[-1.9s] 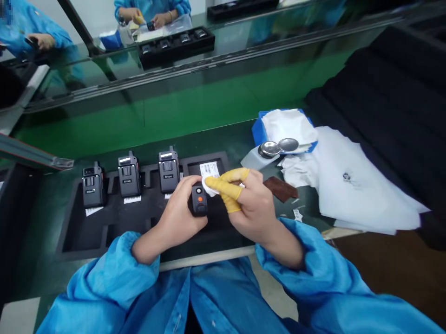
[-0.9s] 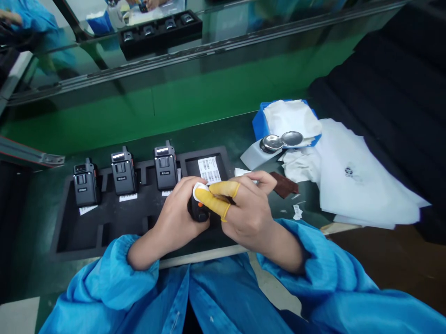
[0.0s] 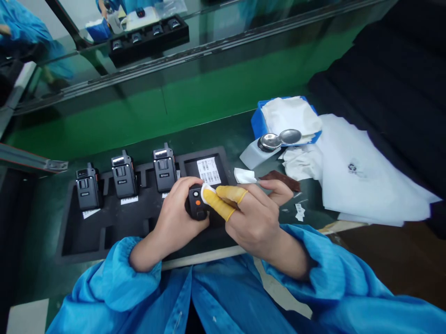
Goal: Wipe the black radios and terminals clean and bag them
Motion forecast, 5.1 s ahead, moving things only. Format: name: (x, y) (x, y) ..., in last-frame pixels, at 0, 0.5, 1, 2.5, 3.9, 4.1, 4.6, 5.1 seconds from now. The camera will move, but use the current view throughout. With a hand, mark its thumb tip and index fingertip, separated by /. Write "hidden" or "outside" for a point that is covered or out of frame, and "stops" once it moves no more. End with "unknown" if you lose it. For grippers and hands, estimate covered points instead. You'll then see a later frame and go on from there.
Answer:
black radio with orange button: (197, 202) (198, 205) (199, 202) (204, 204) (203, 170) stops
small white cleaning wipe: (206, 193) (196, 194) (213, 198) (209, 192) (274, 139) (231, 147) (198, 157) (198, 152)
left hand: (200, 211)/(204, 186) (201, 211)/(205, 188) (199, 211)/(205, 186) (205, 210)/(214, 189) (214, 201)/(210, 175) (221, 224)/(214, 199) (220, 220)/(213, 197) (219, 219)/(213, 197)
right hand: (225, 196)/(212, 203) (220, 196)/(188, 196) (237, 196)/(205, 194) (232, 194)/(206, 197) (287, 144)/(270, 137) (247, 153)/(232, 151) (208, 158)/(207, 166) (209, 152)/(209, 163)

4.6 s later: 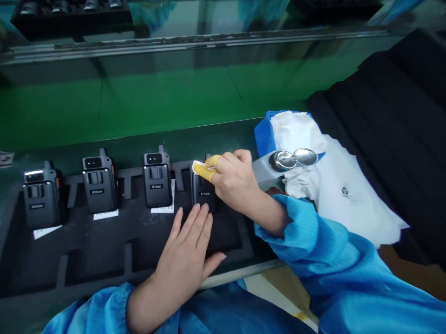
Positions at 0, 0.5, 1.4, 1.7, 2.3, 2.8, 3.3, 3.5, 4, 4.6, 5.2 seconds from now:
small white cleaning wipe: (197, 166) (199, 161) (208, 190) (211, 194) (219, 192) (250, 177) (267, 151) (226, 153) (204, 167) (248, 156) (205, 158)
left hand: (220, 246)/(212, 216) (219, 245)/(213, 216) (221, 248)/(214, 218) (222, 248)/(213, 219) (221, 248)/(214, 219) (217, 246)/(212, 219) (180, 238)/(178, 214) (191, 242)/(191, 219) (229, 254)/(215, 214) (227, 251)/(216, 213) (177, 236)/(167, 210)
right hand: (210, 169)/(206, 177) (213, 164)/(209, 174) (223, 196)/(217, 202) (221, 198)/(217, 207) (235, 200)/(228, 207) (269, 191)/(259, 193) (278, 170)/(277, 167) (244, 167)/(230, 164) (216, 170)/(210, 176) (265, 164)/(252, 169) (227, 164)/(210, 162)

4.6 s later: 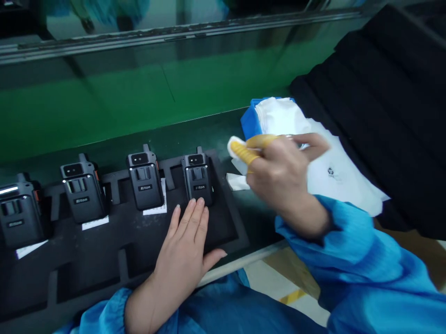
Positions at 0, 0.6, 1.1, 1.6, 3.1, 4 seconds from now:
small white cleaning wipe: (234, 147) (190, 153) (134, 163) (139, 153) (148, 154) (133, 162)
left hand: (223, 245)/(209, 208) (170, 236)/(158, 211) (163, 233)/(158, 209) stops
right hand: (252, 153)/(240, 160) (212, 157)/(196, 157) (145, 162)/(151, 169) (146, 157)/(154, 165) (156, 156)/(165, 167) (139, 164)/(148, 167)

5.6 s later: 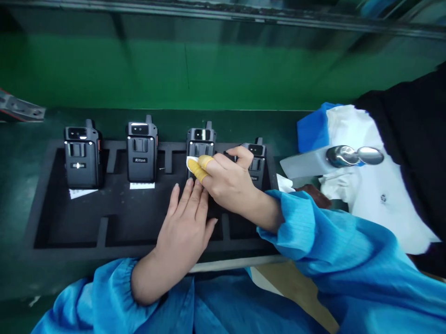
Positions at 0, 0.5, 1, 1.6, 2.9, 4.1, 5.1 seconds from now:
small white cleaning wipe: (191, 163) (194, 162) (212, 166) (206, 161) (140, 130) (153, 131) (135, 158)
left hand: (213, 214)/(207, 189) (213, 215)/(206, 188) (212, 215)/(207, 188) (212, 215)/(207, 188) (159, 207)/(153, 185) stops
right hand: (203, 170)/(200, 172) (204, 170)/(202, 173) (226, 173)/(221, 181) (218, 169)/(210, 175) (144, 131)/(150, 139) (162, 135)/(164, 142) (147, 165)/(148, 168)

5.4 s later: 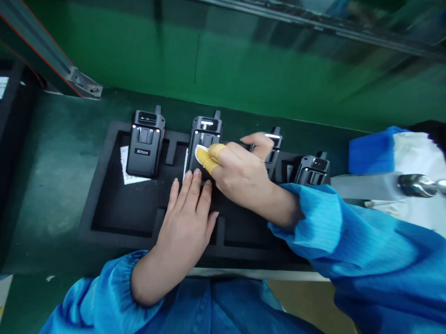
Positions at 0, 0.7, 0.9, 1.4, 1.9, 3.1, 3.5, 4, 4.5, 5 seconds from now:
small white cleaning wipe: (200, 152) (224, 150) (226, 130) (138, 112) (146, 119) (139, 111) (133, 109) (170, 103) (145, 122) (127, 151)
left hand: (212, 207)/(209, 182) (212, 208)/(210, 181) (209, 212)/(210, 184) (157, 195)/(152, 172) stops
right hand: (214, 162)/(208, 166) (236, 158)/(228, 167) (240, 136)/(228, 144) (150, 109)/(154, 127) (153, 122)/(162, 137) (153, 117)/(156, 131) (147, 115)/(150, 131) (179, 108)/(180, 122) (158, 124)/(162, 132) (140, 156)/(153, 167)

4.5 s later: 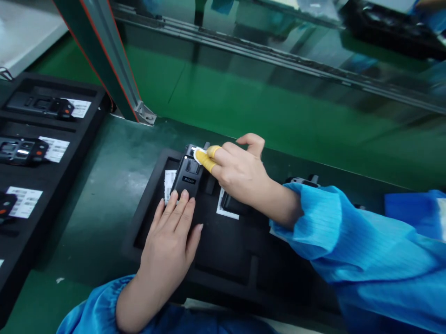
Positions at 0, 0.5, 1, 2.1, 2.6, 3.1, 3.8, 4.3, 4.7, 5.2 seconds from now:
small white cleaning wipe: (199, 154) (180, 177) (181, 177) outside outside (415, 309) (415, 309) (415, 309) (415, 309) hidden
small folded white wipe: hidden hidden hidden (419, 277) (377, 257) outside (358, 215) (361, 213) outside (430, 243)
right hand: (211, 158)/(206, 162) (191, 185)/(195, 194) (195, 185)/(196, 193) outside (411, 291)/(383, 272) outside (392, 235)/(360, 237) (393, 236)/(362, 237) outside outside/(429, 255)

